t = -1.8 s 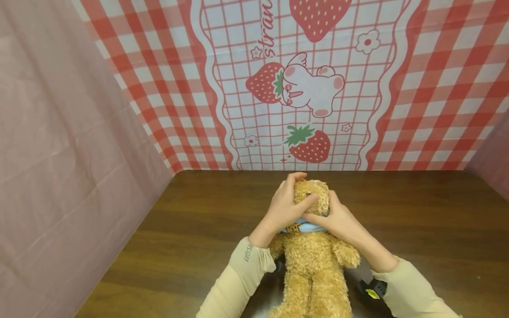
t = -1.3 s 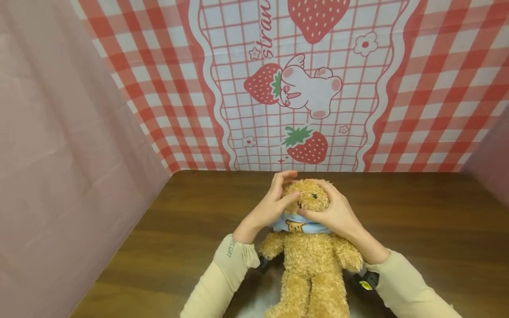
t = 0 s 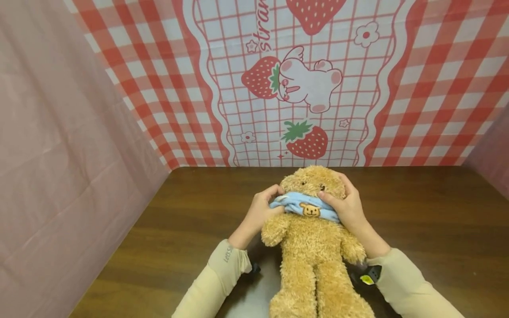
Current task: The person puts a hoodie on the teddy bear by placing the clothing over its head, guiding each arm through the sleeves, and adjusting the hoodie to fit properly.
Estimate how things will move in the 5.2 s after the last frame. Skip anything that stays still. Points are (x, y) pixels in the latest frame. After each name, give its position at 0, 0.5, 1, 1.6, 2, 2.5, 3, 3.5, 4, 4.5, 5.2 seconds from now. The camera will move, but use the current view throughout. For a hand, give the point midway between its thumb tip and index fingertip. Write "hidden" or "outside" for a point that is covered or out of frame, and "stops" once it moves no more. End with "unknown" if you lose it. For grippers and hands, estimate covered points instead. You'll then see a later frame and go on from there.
tan teddy bear: (313, 238) (311, 237) (307, 233) (307, 230) (306, 231) (309, 234) (307, 233) (309, 230) (316, 230) (319, 228) (320, 223)
left hand: (288, 201) (290, 194) (287, 205) (297, 203) (297, 203) (295, 203) (288, 209) (296, 203) (298, 206) (298, 205) (298, 214)
right hand: (326, 181) (324, 181) (324, 182) (324, 206) (328, 199) (319, 204) (315, 206) (324, 189) (317, 184) (324, 178) (331, 173)

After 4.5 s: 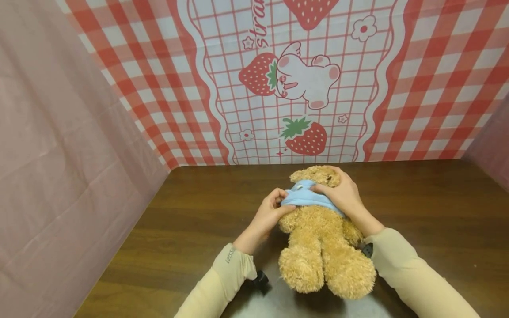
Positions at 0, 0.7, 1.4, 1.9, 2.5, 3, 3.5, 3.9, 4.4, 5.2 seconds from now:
tan teddy bear: (320, 224) (321, 219) (310, 218) (304, 215) (305, 216) (310, 218) (305, 222) (300, 221) (299, 220) (305, 219)
light blue hoodie: (309, 198) (312, 197) (309, 197) (304, 200) (301, 200) (303, 200) (292, 206) (292, 206) (295, 206) (299, 208)
left hand: (297, 202) (298, 211) (286, 211) (287, 218) (283, 202) (289, 194) (313, 174) (309, 179) (303, 177) (306, 173)
right hand: (323, 175) (330, 170) (327, 173) (324, 171) (323, 171) (336, 208) (321, 204) (319, 205) (325, 212) (334, 213)

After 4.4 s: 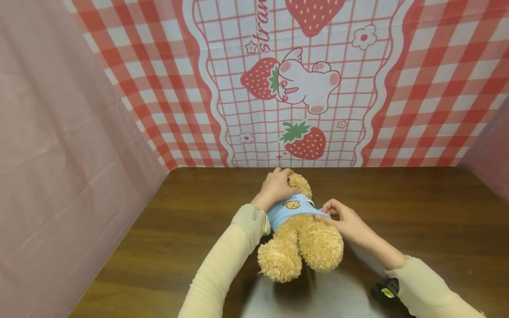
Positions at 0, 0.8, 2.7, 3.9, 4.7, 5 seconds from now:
tan teddy bear: (297, 223) (303, 222) (309, 224) (304, 223) (303, 225) (301, 226)
left hand: (302, 180) (305, 176) (310, 182) (269, 213) (267, 223) (271, 221)

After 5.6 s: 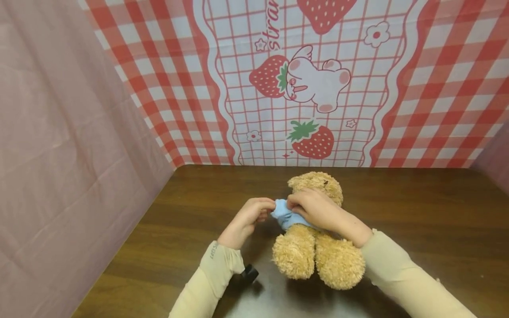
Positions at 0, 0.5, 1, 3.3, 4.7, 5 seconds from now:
light blue hoodie: (293, 216) (298, 218) (301, 217) (311, 217) (320, 217) (317, 218)
right hand: (294, 208) (298, 210) (294, 200) (299, 204) (350, 203) (352, 221)

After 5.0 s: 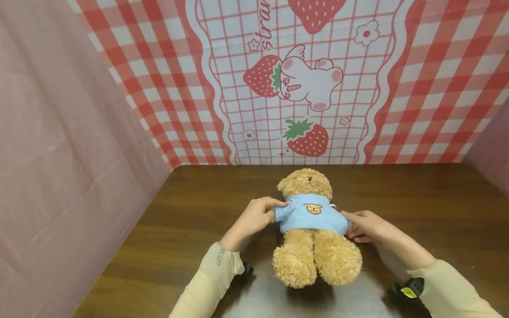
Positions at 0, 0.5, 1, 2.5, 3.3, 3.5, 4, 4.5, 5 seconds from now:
tan teddy bear: (313, 223) (298, 223) (296, 223) (292, 223) (290, 226) stops
light blue hoodie: (312, 215) (301, 214) (302, 210) (299, 207) (300, 208) stops
left hand: (285, 206) (287, 203) (322, 219) (317, 211) (310, 209) stops
right hand: (346, 217) (330, 206) (330, 206) (326, 206) (324, 207) (323, 211) (319, 207) (322, 207) (323, 204)

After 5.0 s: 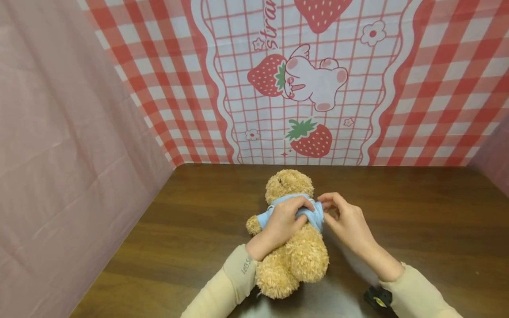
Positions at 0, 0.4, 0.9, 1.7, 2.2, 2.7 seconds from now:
tan teddy bear: (290, 229) (291, 229) (298, 230) (303, 225) (306, 225) (308, 226)
light blue hoodie: (301, 212) (307, 214) (314, 214) (307, 215) stops
left hand: (313, 210) (308, 220) (312, 223) (285, 211) (277, 237) (296, 200)
right hand: (326, 205) (343, 204) (350, 202) (340, 205) (336, 215) (321, 218)

